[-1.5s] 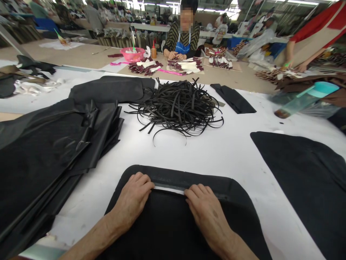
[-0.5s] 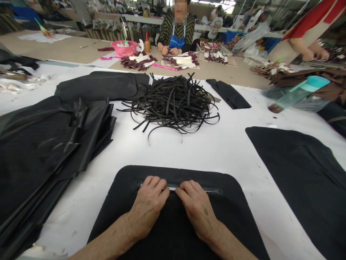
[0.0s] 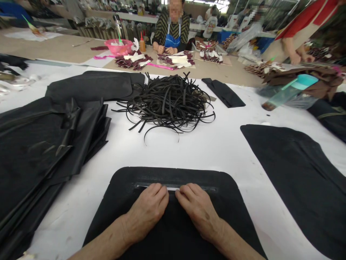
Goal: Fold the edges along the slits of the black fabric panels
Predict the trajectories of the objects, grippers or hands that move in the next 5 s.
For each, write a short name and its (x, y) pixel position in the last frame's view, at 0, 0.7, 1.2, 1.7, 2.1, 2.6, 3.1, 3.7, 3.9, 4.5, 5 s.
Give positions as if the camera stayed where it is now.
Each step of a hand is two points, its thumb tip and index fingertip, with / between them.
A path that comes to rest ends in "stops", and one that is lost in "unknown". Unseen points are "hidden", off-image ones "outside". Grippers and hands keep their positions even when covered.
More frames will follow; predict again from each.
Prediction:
black fabric panel with slit: (173, 219) (175, 220) (176, 215) (174, 214) stops
left hand: (162, 201)/(169, 197) (141, 203)/(155, 195) (124, 204)/(139, 195) (115, 202)/(136, 190) (113, 198)/(132, 187) (132, 187)/(144, 184) (139, 185)/(144, 185) (138, 181)/(143, 183) (139, 180)/(144, 180) (139, 178)/(142, 184) (138, 178)/(140, 182)
right hand: (180, 198)/(174, 195) (207, 202)/(197, 196) (231, 206)/(216, 194) (226, 203)/(211, 189) (228, 202)/(218, 192) (164, 188)/(161, 190) (161, 183)/(159, 187) (169, 184)/(166, 186) (183, 182)/(181, 185) (189, 180)/(189, 187) (189, 178)/(189, 185)

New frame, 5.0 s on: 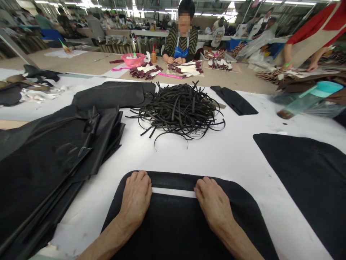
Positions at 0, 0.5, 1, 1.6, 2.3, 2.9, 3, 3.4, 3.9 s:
black fabric panel with slit: (181, 222) (183, 224) (180, 222) (179, 220) (179, 216) (180, 215) (181, 215) (181, 220) (180, 226)
left hand: (148, 182)/(150, 187) (161, 192)/(180, 187) (141, 193)/(153, 185) (173, 201)/(186, 191) (183, 205)/(193, 192) (192, 198)/(214, 192) (193, 198)/(217, 192) (193, 201)/(208, 191) (166, 224)/(171, 207)
right hand: (199, 186)/(199, 194) (200, 187)/(199, 192) (199, 188)/(199, 193) (207, 193)/(202, 188) (219, 192)/(218, 195) (227, 195)/(227, 194) (229, 192)/(228, 193) (225, 193)/(229, 198) (186, 197)/(187, 206)

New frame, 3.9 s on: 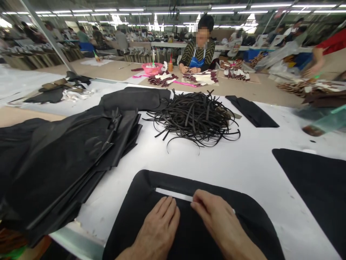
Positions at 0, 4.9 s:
black fabric panel with slit: (189, 227) (340, 202)
left hand: (175, 223)/(180, 209) (172, 211)/(177, 205)
right hand: (196, 201)/(197, 210) (190, 192)/(182, 185)

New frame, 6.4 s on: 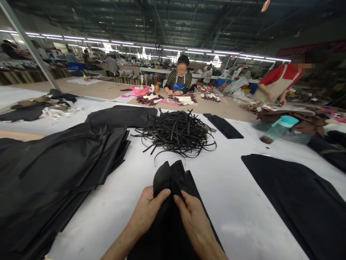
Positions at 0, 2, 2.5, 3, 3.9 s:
black fabric panel with slit: (170, 217) (175, 257) (175, 257) (175, 257) (173, 255)

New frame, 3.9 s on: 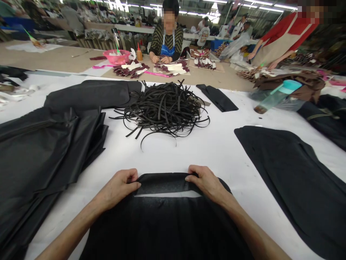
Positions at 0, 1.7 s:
right hand: (188, 177)/(191, 181) (234, 203)/(226, 197)

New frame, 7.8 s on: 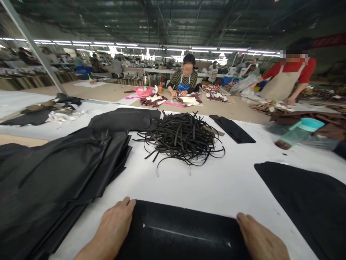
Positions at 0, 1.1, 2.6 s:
black fabric panel with slit: (184, 240) (178, 229) (178, 229)
thin black strip: hidden (178, 168) outside
left hand: (127, 209)/(134, 210) (159, 166)/(167, 166) outside
right hand: (239, 224)/(233, 222) (205, 195)/(201, 200) outside

